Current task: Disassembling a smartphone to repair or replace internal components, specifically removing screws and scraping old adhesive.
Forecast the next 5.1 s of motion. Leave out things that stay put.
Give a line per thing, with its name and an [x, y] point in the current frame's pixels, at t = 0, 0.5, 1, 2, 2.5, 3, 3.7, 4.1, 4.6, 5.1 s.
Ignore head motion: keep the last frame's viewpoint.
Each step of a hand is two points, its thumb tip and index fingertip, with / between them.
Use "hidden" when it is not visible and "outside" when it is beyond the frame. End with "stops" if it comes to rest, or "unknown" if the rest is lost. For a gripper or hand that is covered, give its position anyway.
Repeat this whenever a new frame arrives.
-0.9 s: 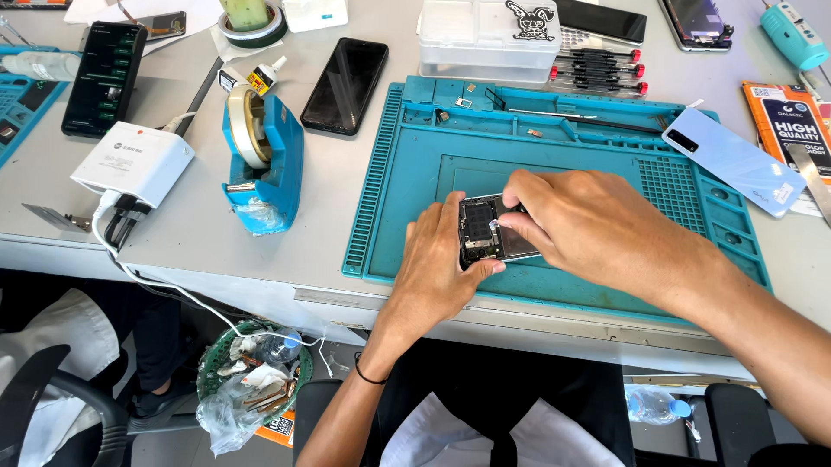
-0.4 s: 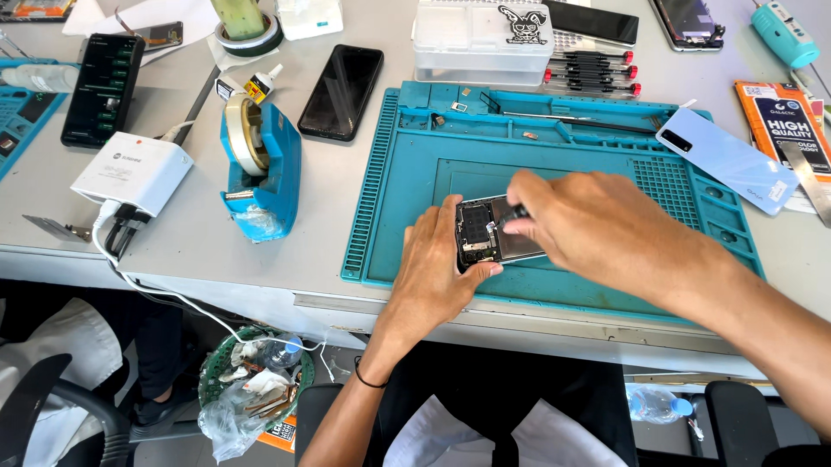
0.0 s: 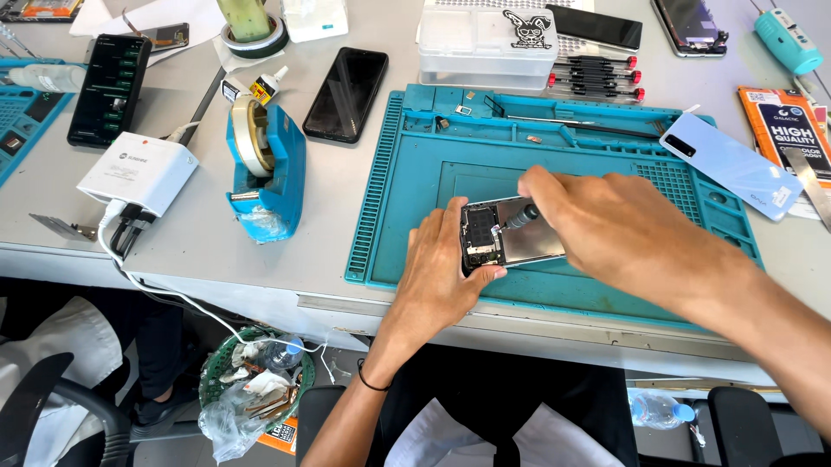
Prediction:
opened smartphone with exposed internals: [527, 231] [525, 228] [525, 228] [527, 230] [528, 230] [534, 232] [514, 227] [506, 227] [527, 230] [527, 230]
right hand: [585, 232]/[549, 212] [513, 240]/[527, 216] [495, 226]/[543, 230] [523, 230]/[555, 216] [506, 233]/[549, 218] [512, 249]/[554, 213] [548, 219]/[533, 205] [555, 213]/[543, 201] [518, 220]/[524, 191] [516, 235]/[516, 207]

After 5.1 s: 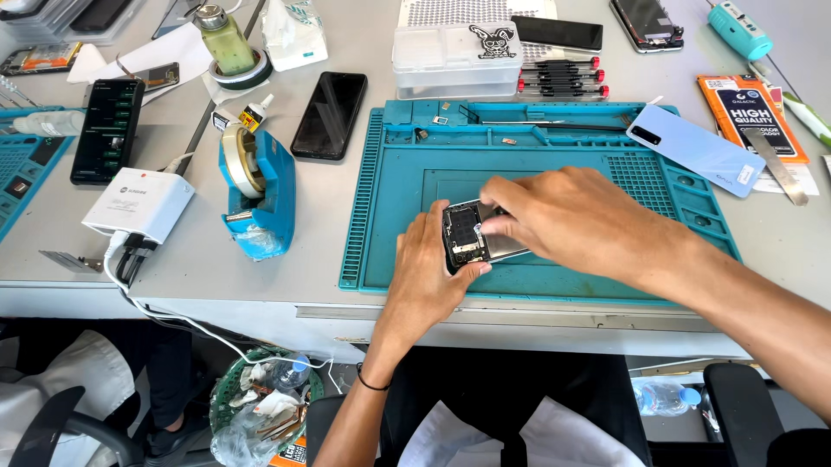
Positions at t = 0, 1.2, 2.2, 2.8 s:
opened smartphone with exposed internals: [508, 227] [515, 224] [511, 206] [524, 193]
dark precision screwdriver: [499, 211] [616, 79] [617, 58] [617, 58]
left hand: [490, 267]/[446, 202] [493, 262]/[446, 203] [491, 245]/[454, 186] [528, 279]/[534, 200]
right hand: [494, 231]/[492, 206] [615, 66]/[623, 66] [526, 207]/[526, 201] [527, 208]/[545, 207]

